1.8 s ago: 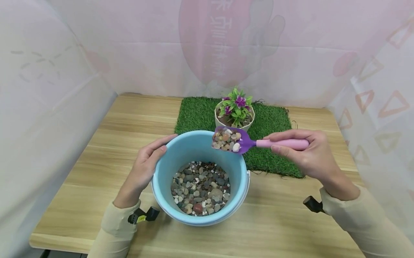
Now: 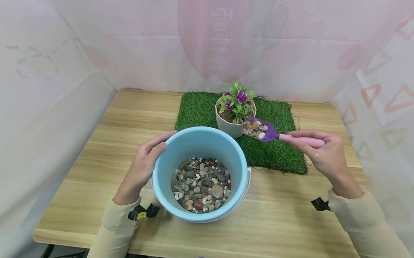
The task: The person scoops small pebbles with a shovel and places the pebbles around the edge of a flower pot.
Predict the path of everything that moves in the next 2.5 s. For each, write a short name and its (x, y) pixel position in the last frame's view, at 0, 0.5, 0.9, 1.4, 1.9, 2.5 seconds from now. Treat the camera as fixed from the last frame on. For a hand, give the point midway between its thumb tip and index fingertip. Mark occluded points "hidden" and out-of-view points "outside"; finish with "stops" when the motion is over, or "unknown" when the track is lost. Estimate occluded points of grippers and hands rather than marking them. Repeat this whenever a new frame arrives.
purple shovel with pink handle: (278, 136) (282, 132) (278, 125) (270, 115) (266, 107) (262, 109)
scoop of small pebbles: (256, 129) (260, 124) (258, 119) (255, 113) (250, 112) (243, 116)
right hand: (286, 138) (289, 133) (284, 126) (270, 116) (265, 105) (259, 107)

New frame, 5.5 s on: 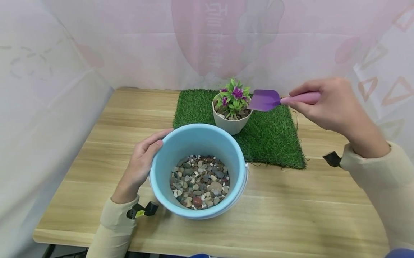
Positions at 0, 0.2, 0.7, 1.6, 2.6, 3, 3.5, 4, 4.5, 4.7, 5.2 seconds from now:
purple shovel with pink handle: (280, 101) (282, 102) (281, 112) (234, 150) (214, 165) (205, 178) (201, 173) (204, 168) (215, 159) (221, 154) (241, 146)
scoop of small pebbles: hidden hidden hidden hidden hidden hidden (179, 185) (173, 180) (182, 166) (187, 160) (205, 147)
right hand: (280, 103) (283, 105) (289, 117) (235, 154) (209, 165) (199, 177) (196, 175) (207, 165) (223, 156) (231, 152) (252, 145)

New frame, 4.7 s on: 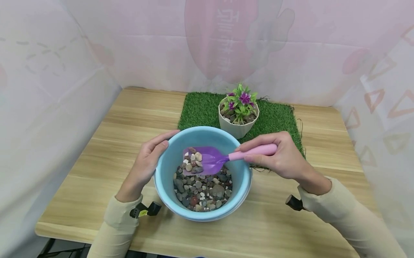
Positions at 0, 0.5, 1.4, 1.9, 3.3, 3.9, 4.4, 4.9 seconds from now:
purple shovel with pink handle: (227, 158) (247, 151) (278, 146) (286, 143) (280, 126) (276, 111) (273, 106) (276, 104)
scoop of small pebbles: (193, 161) (212, 150) (244, 138) (254, 133) (256, 117) hidden hidden hidden
right hand: (237, 156) (258, 150) (289, 146) (297, 144) (285, 126) (274, 112) (270, 110) (273, 108)

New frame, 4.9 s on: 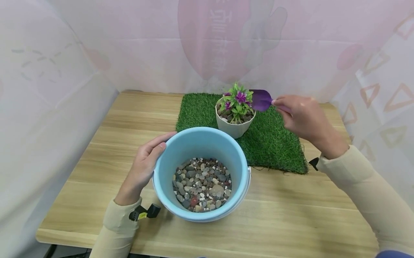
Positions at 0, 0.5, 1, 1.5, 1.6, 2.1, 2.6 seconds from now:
purple shovel with pink handle: (272, 102) (277, 102) (289, 106) (319, 113) (324, 117) (330, 134) (328, 145)
right hand: (269, 107) (273, 107) (285, 111) (316, 115) (321, 118) (329, 134) (326, 144)

